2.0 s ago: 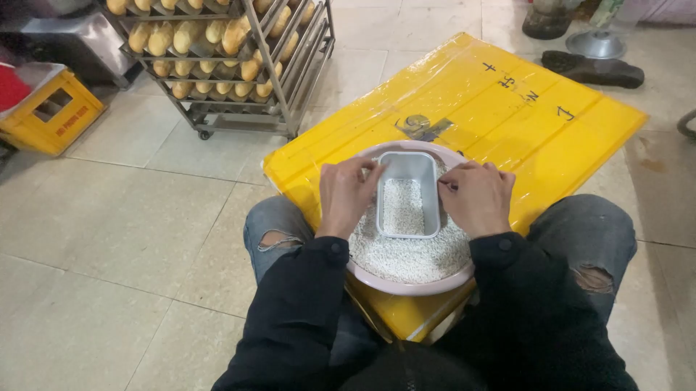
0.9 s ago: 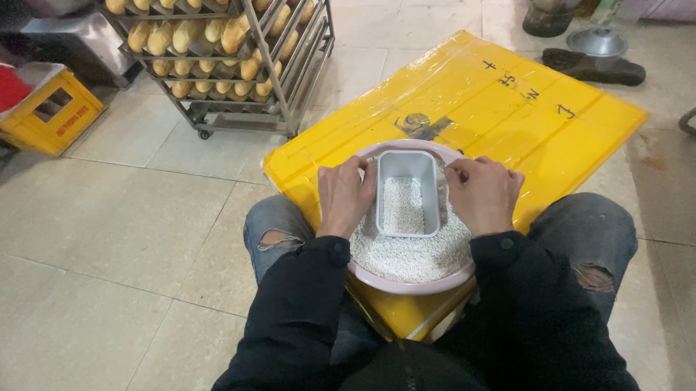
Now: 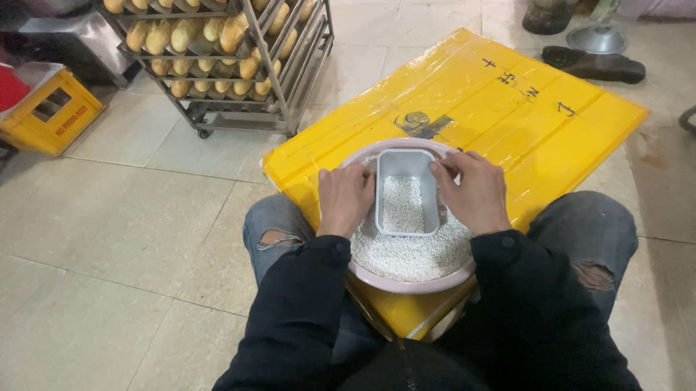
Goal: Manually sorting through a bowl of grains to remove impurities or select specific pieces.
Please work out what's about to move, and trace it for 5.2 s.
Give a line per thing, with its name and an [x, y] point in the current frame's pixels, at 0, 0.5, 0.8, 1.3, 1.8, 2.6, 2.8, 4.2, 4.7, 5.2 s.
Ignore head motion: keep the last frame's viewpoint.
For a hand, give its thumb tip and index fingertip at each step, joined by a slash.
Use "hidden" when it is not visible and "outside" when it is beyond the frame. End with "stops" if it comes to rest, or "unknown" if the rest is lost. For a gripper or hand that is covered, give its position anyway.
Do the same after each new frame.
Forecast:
left hand: [369, 175]/[368, 181] [369, 176]/[366, 181] [368, 166]/[365, 168] [393, 175]/[392, 177] [372, 174]/[370, 182] [372, 162]/[370, 166] [370, 173]/[368, 184] [371, 174]/[370, 186] [389, 166]/[382, 169] [370, 172]/[370, 174]
right hand: [437, 169]/[442, 168] [443, 175]/[447, 175] [443, 187]/[440, 183] [452, 164]/[459, 162] [449, 165]/[449, 161] [445, 165]/[451, 163] [428, 175]/[429, 170] [422, 175]/[421, 174] [438, 185]/[438, 180] [448, 171]/[453, 169]

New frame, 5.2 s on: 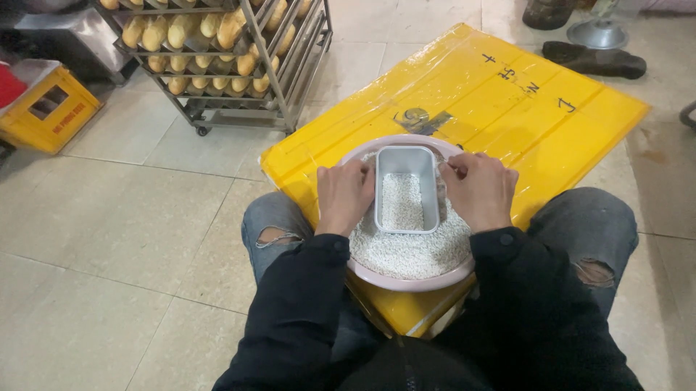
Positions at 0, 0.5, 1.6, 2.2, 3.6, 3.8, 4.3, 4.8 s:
left hand: [368, 169]/[368, 171] [362, 161]/[360, 167] [368, 172]/[367, 173] [392, 169]/[390, 175] [386, 164]/[386, 164] [367, 159]/[365, 160] [368, 169]/[366, 169] [368, 172]/[368, 171]
right hand: [447, 168]/[451, 165] [430, 160]/[433, 165] [428, 163]/[427, 161] [442, 187]/[440, 182] [441, 181]/[439, 178] [443, 171]/[447, 170] [451, 158]/[449, 155] [440, 169]/[443, 166]

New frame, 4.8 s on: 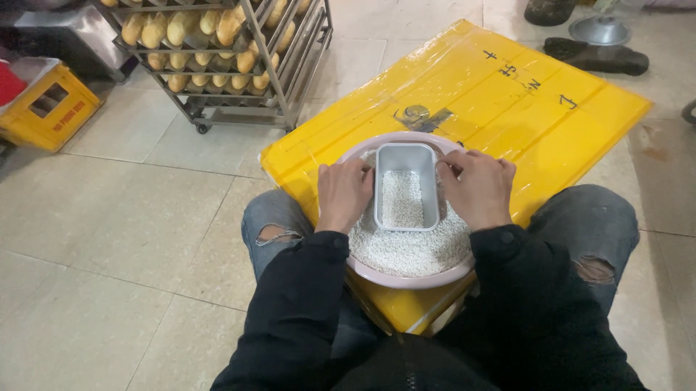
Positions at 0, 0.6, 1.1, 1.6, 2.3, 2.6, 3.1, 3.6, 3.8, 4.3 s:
left hand: [368, 170]/[368, 169] [367, 157]/[364, 157] [367, 153]/[367, 158] [369, 164]/[366, 168] [391, 165]/[389, 167] [370, 167]/[368, 173] [365, 163]/[362, 164] [391, 166]/[385, 168] [389, 167]/[387, 170] [369, 171]/[366, 174]
right hand: [440, 166]/[443, 164] [442, 175]/[442, 172] [448, 163]/[452, 157] [448, 157]/[446, 148] [445, 169]/[446, 166] [452, 166]/[450, 157] [436, 162]/[434, 147] [447, 166]/[441, 158] [438, 183]/[436, 177] [446, 160]/[452, 156]

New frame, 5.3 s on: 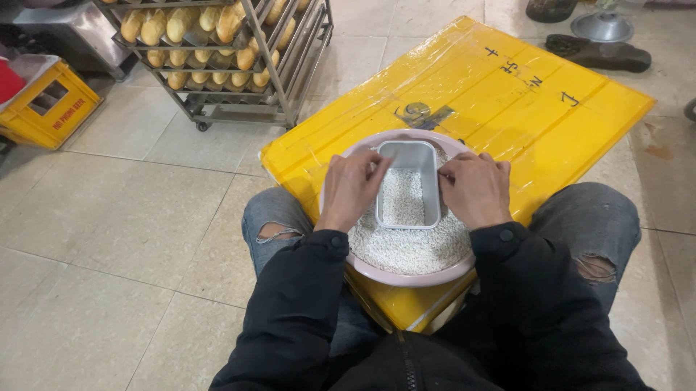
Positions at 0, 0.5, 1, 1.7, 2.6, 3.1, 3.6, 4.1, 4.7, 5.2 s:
left hand: [389, 159]/[383, 166] [372, 157]/[370, 169] [370, 170]/[370, 173] [364, 156]/[362, 159] [354, 168]/[353, 168] [354, 178]/[350, 187] [360, 181]/[347, 194] [403, 157]/[398, 165] [365, 140]/[359, 150] [389, 131]/[384, 138]
right hand: [443, 179]/[440, 175] [447, 156]/[453, 156] [446, 160]/[447, 155] [445, 173]/[447, 168] [442, 174]/[443, 174] [444, 178]/[450, 176] [430, 179]/[440, 183] [452, 154]/[456, 158] [459, 120]/[473, 129] [428, 140]/[435, 142]

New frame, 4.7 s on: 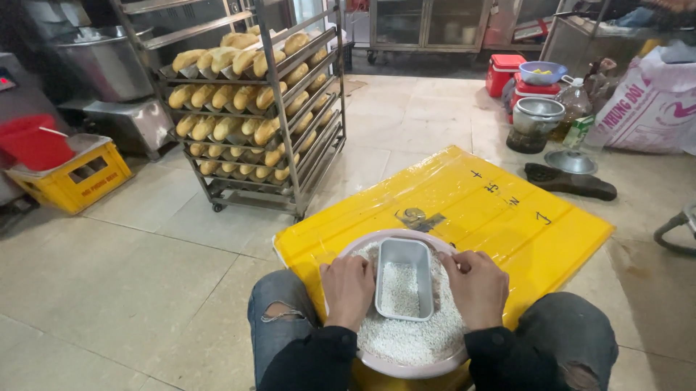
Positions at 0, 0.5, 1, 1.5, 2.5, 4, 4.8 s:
left hand: [369, 264]/[363, 271] [390, 263]/[385, 267] [372, 258]/[362, 266] [370, 267]/[368, 273] [391, 269]/[388, 274] [393, 278]/[392, 282] [370, 275]/[366, 282]
right hand: [445, 257]/[458, 264] [421, 270]/[427, 271] [441, 277]/[443, 278] [443, 274]/[445, 274] [436, 275]/[441, 278] [422, 278]/[418, 273] [443, 274]/[447, 274]

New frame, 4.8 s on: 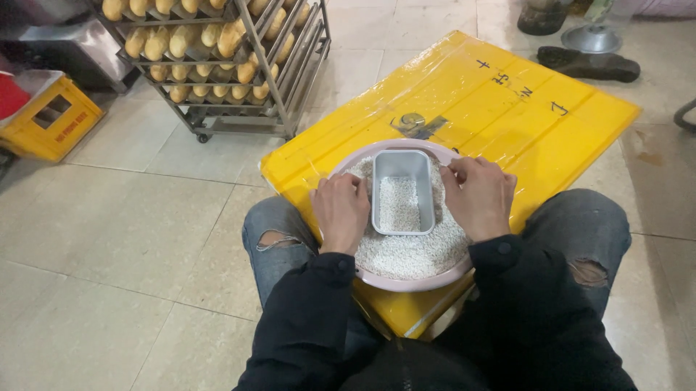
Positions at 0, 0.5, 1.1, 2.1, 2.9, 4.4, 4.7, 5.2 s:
left hand: [363, 182]/[360, 189] [383, 174]/[379, 183] [365, 179]/[364, 187] [391, 179]/[393, 185] [362, 174]/[363, 178] [390, 176]/[382, 182] [398, 184]/[388, 190] [368, 183]/[360, 188]
right hand: [445, 172]/[449, 172] [432, 173]/[430, 170] [441, 184]/[443, 182] [439, 189]/[441, 188] [428, 173]/[427, 170] [440, 180]/[445, 180] [443, 186]/[443, 185] [450, 170]/[456, 170]

